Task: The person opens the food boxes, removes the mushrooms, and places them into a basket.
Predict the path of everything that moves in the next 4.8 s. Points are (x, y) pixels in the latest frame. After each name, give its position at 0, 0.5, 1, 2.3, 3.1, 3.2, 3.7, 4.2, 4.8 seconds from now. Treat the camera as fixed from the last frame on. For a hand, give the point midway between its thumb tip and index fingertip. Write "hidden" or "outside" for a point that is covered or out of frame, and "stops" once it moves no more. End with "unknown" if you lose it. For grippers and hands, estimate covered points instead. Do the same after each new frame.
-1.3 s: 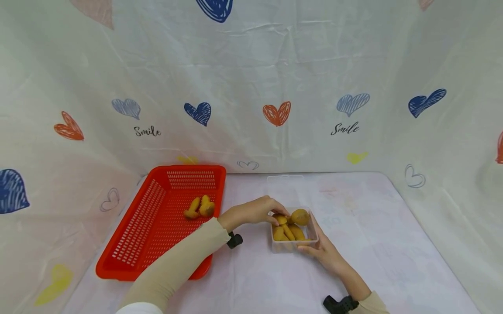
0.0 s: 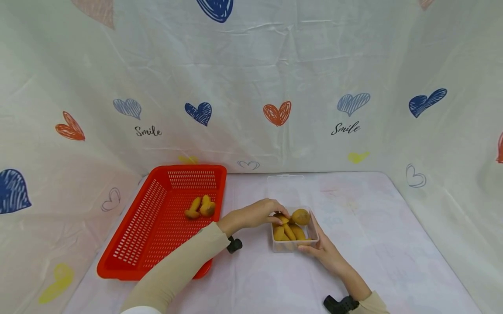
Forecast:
slender yellow mushroom with a small brown cap: (287, 228) (287, 227) (287, 227) (284, 219) (241, 192) (236, 190) (212, 187) (196, 187) (190, 191)
left hand: (285, 224) (286, 225) (283, 225) (277, 214) (232, 190) (225, 188) (201, 185) (184, 187) (178, 191)

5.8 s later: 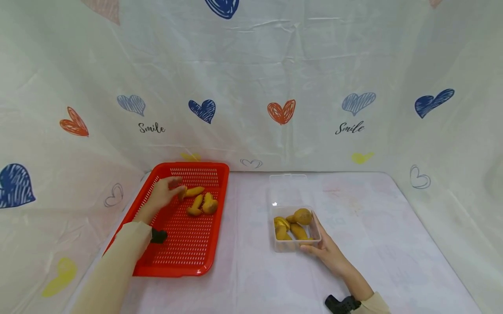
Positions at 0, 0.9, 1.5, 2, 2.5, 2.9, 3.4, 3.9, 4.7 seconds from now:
left hand: (179, 183) (219, 169) (267, 184) (294, 202) (301, 212) (302, 215) (302, 218) (303, 220) (304, 215)

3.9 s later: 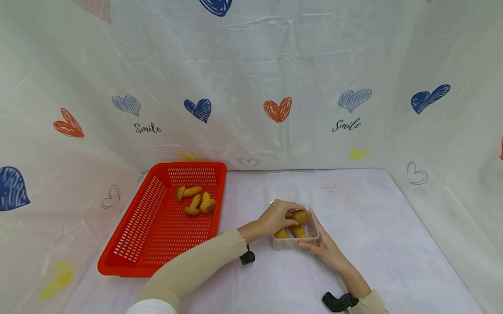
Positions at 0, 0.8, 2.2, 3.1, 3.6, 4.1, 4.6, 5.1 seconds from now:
yellow mushroom with a broad brown cap: (301, 216) (302, 214) (247, 180) (202, 192) (202, 208) (202, 216) stops
left hand: (301, 218) (301, 214) (242, 176) (197, 189) (198, 206) (198, 213) (198, 213) (194, 208)

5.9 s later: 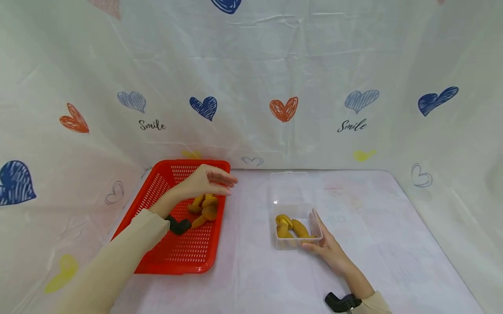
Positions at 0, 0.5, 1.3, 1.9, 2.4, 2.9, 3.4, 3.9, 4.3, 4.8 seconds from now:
plump yellow mushroom with a yellow cap: (282, 232) (282, 232) (282, 232) (284, 231) (288, 231) (293, 230) (294, 230) (295, 225) (296, 215) (277, 196)
left hand: (230, 187) (255, 190) (284, 220) (285, 230) (292, 230) (295, 231) (293, 232) (293, 225) (291, 211) (268, 192)

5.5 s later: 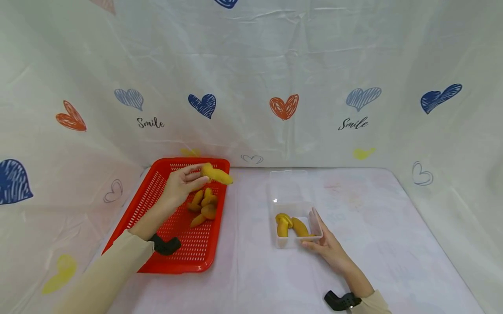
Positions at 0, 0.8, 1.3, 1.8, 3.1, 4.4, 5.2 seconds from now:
plump yellow mushroom with a yellow cap: (216, 174) (183, 189) (181, 196) stops
left hand: (202, 172) (167, 189) (163, 197) (167, 200) (183, 169) (278, 179) (304, 226)

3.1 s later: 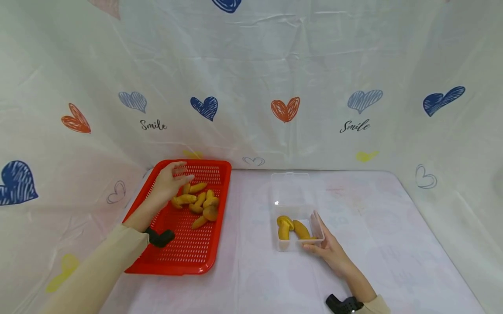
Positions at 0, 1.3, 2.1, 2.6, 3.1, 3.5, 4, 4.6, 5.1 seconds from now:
thick curved yellow mushroom with a dark spot: (302, 230) (302, 230) (302, 230) (304, 232) (304, 233) (304, 234) (306, 234) (309, 222) (284, 201)
left hand: (185, 170) (279, 181) (305, 228) (307, 238) (307, 244) (305, 245) (306, 242) (311, 230) (285, 206)

